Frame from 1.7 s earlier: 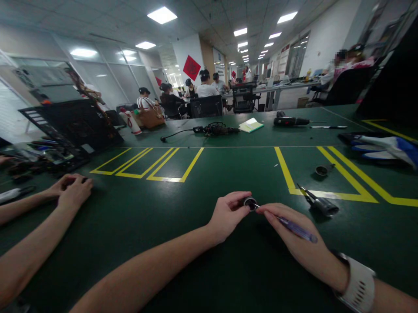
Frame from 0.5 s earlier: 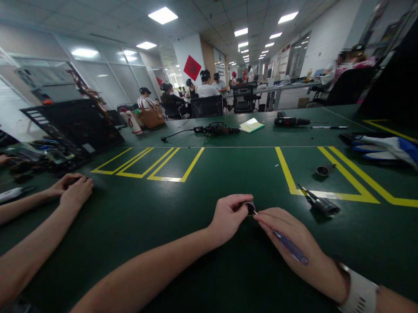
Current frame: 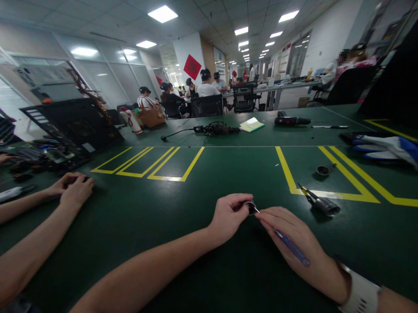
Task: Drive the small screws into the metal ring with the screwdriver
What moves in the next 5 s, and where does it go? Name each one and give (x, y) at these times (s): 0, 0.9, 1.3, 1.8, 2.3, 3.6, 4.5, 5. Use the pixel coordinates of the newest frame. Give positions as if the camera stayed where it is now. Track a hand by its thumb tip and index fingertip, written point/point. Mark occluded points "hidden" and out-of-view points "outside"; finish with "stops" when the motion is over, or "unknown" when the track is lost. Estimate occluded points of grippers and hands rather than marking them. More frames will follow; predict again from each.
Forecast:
cylindrical metal ring: (250, 207) (249, 208) (249, 208) (250, 210) (236, 193) (236, 192) (246, 209) (241, 210)
purple-handled screwdriver: (283, 237) (280, 242) (280, 246) (278, 247) (273, 251) (294, 232) (311, 210) (295, 226)
metal cylinder with long prongs: (323, 204) (323, 204) (323, 204) (323, 204) (323, 204) (288, 227) (311, 210) (326, 199)
left hand: (249, 207)/(255, 197) (249, 207)/(254, 197) (249, 206)/(253, 196) (250, 209)/(256, 202) (238, 197)/(243, 184) (242, 198)/(238, 187) (255, 222)/(251, 206) (244, 215)/(246, 208)
right hand: (268, 229)/(252, 216) (268, 233)/(249, 222) (270, 236)/(251, 220) (270, 236)/(249, 221) (268, 247)/(246, 237) (287, 234)/(277, 231) (313, 201)/(296, 198) (291, 220)/(275, 213)

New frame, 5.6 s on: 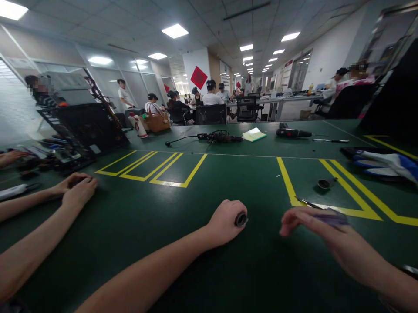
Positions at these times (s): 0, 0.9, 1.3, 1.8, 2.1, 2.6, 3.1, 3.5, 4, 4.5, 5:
cylindrical metal ring: (241, 220) (236, 217) (235, 214) (236, 215) (237, 216) (239, 218) (239, 219) stops
purple-handled screwdriver: (325, 218) (271, 231) (271, 235) (270, 228) (271, 231) (276, 233) (274, 234) (275, 235) (275, 234) (275, 229) (273, 225)
right hand: (294, 213)/(281, 223) (256, 227)/(256, 234) (255, 228)/(254, 234) (257, 223)/(257, 228) (256, 226)/(255, 231) (262, 227)/(262, 234) (258, 228)/(256, 236) (260, 228)/(258, 235) (259, 228)/(258, 237) (261, 224)/(260, 232) (261, 221)/(262, 227)

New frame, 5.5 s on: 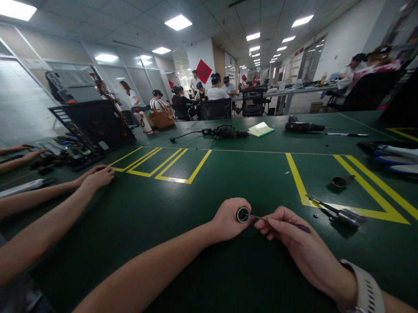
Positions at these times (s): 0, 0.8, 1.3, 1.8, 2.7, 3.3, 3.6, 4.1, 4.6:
cylindrical metal ring: (242, 215) (243, 213) (247, 222) (245, 219) (245, 219) (244, 216) (244, 215) (249, 221) hidden
purple-handled screwdriver: (281, 223) (286, 236) (281, 244) (282, 227) (282, 225) (289, 226) (289, 226) (287, 218) (291, 227)
left hand: (253, 219)/(247, 220) (256, 219)/(248, 217) (256, 227)/(252, 222) (255, 225)/(250, 221) (258, 226)/(251, 223) (262, 227)/(250, 220) (248, 218)/(250, 220) (250, 224)/(252, 226) (277, 280)/(272, 263)
right hand: (269, 218)/(268, 223) (269, 228)/(268, 238) (266, 238)/(264, 246) (270, 221)/(268, 228) (271, 218)/(271, 225) (281, 220)/(283, 225) (280, 218)/(282, 223) (285, 211)/(288, 218) (281, 219)/(282, 223)

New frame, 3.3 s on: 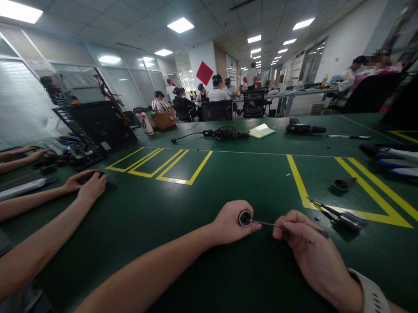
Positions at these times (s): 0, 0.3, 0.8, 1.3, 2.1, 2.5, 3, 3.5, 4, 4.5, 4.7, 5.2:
cylindrical metal ring: (245, 218) (245, 216) (250, 223) hidden hidden (254, 238) (249, 232) (246, 229) (246, 220) (255, 216) stops
purple-handled screwdriver: (291, 229) (290, 228) (289, 221) (292, 229) (294, 230) (295, 229) (294, 230) (303, 238) (305, 246) (299, 252) (297, 254) (301, 252)
left hand: (263, 230)/(251, 222) (250, 220)/(251, 222) (251, 226)/(253, 228) (279, 283)/(274, 266) (268, 256)/(261, 248) (256, 225)/(261, 240) (267, 236)/(262, 242) (265, 232)/(258, 241) (256, 226)/(256, 225) (260, 227)/(260, 210) (260, 224)/(260, 206) (256, 224)/(257, 205)
right hand: (282, 222)/(284, 227) (282, 221)/(283, 225) (287, 214)/(290, 221) (283, 221)/(284, 225) (282, 222)/(282, 224) (282, 221)/(279, 224) (282, 222)/(279, 226) (279, 223)/(286, 244) (280, 223)/(299, 257) (272, 233)/(289, 267) (269, 234)/(288, 268) (277, 230)/(292, 264)

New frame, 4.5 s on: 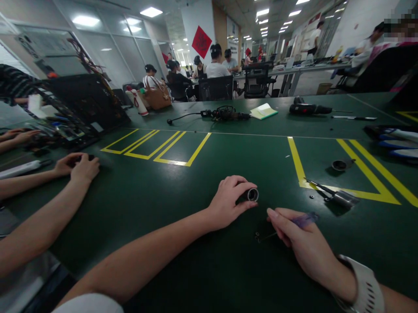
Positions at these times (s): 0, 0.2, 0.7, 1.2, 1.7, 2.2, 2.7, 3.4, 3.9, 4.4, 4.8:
cylindrical metal ring: (251, 195) (250, 192) (251, 192) (254, 198) (256, 201) (254, 199) (250, 203) (250, 200) (250, 200) (256, 206) (255, 210)
purple-handled screwdriver: (291, 225) (289, 227) (293, 225) (301, 217) (305, 218) (301, 222) (301, 230) (288, 223) (303, 258) (305, 252) (305, 254)
left hand: (256, 204)/(256, 189) (255, 202)/(256, 186) (252, 202)/(254, 185) (255, 207)/(257, 189) (259, 211)/(261, 191) (257, 207)/(258, 190) (251, 205)/(254, 194) (252, 203)/(254, 191) (251, 203)/(255, 191) (261, 210)/(264, 199) (259, 209)/(264, 201)
right hand: (267, 209)/(280, 237) (264, 210)/(279, 238) (272, 206)/(283, 235) (286, 197)/(290, 224) (286, 199)/(282, 220) (280, 202)/(279, 225) (275, 211)/(279, 236) (265, 209)/(280, 237) (274, 233)/(277, 255) (281, 227)/(278, 244) (280, 229)/(278, 247)

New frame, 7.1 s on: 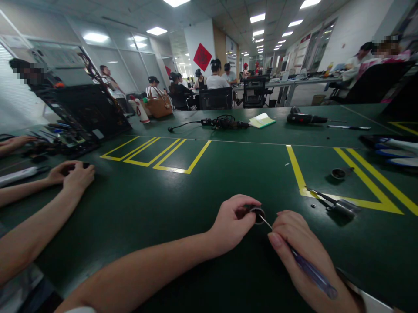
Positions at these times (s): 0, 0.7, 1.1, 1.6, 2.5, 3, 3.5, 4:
cylindrical metal ring: (257, 216) (254, 217) (254, 217) (249, 214) (242, 208) (242, 213) stops
purple-handled screwdriver: (295, 254) (292, 260) (310, 259) (295, 213) (293, 226) (286, 234) (285, 234) (283, 226)
left hand: (256, 216)/(263, 207) (252, 214)/(264, 209) (251, 214)/(262, 208) (275, 265)/(260, 250) (256, 212)/(247, 211) (258, 213)/(247, 216) (255, 209)/(246, 214) (257, 214)/(247, 216)
right hand: (271, 235)/(271, 250) (269, 239)/(271, 255) (281, 235)/(282, 254) (279, 198)/(285, 218) (287, 219)/(273, 223) (277, 229)/(266, 238) (275, 229)/(264, 235) (276, 215)/(266, 225)

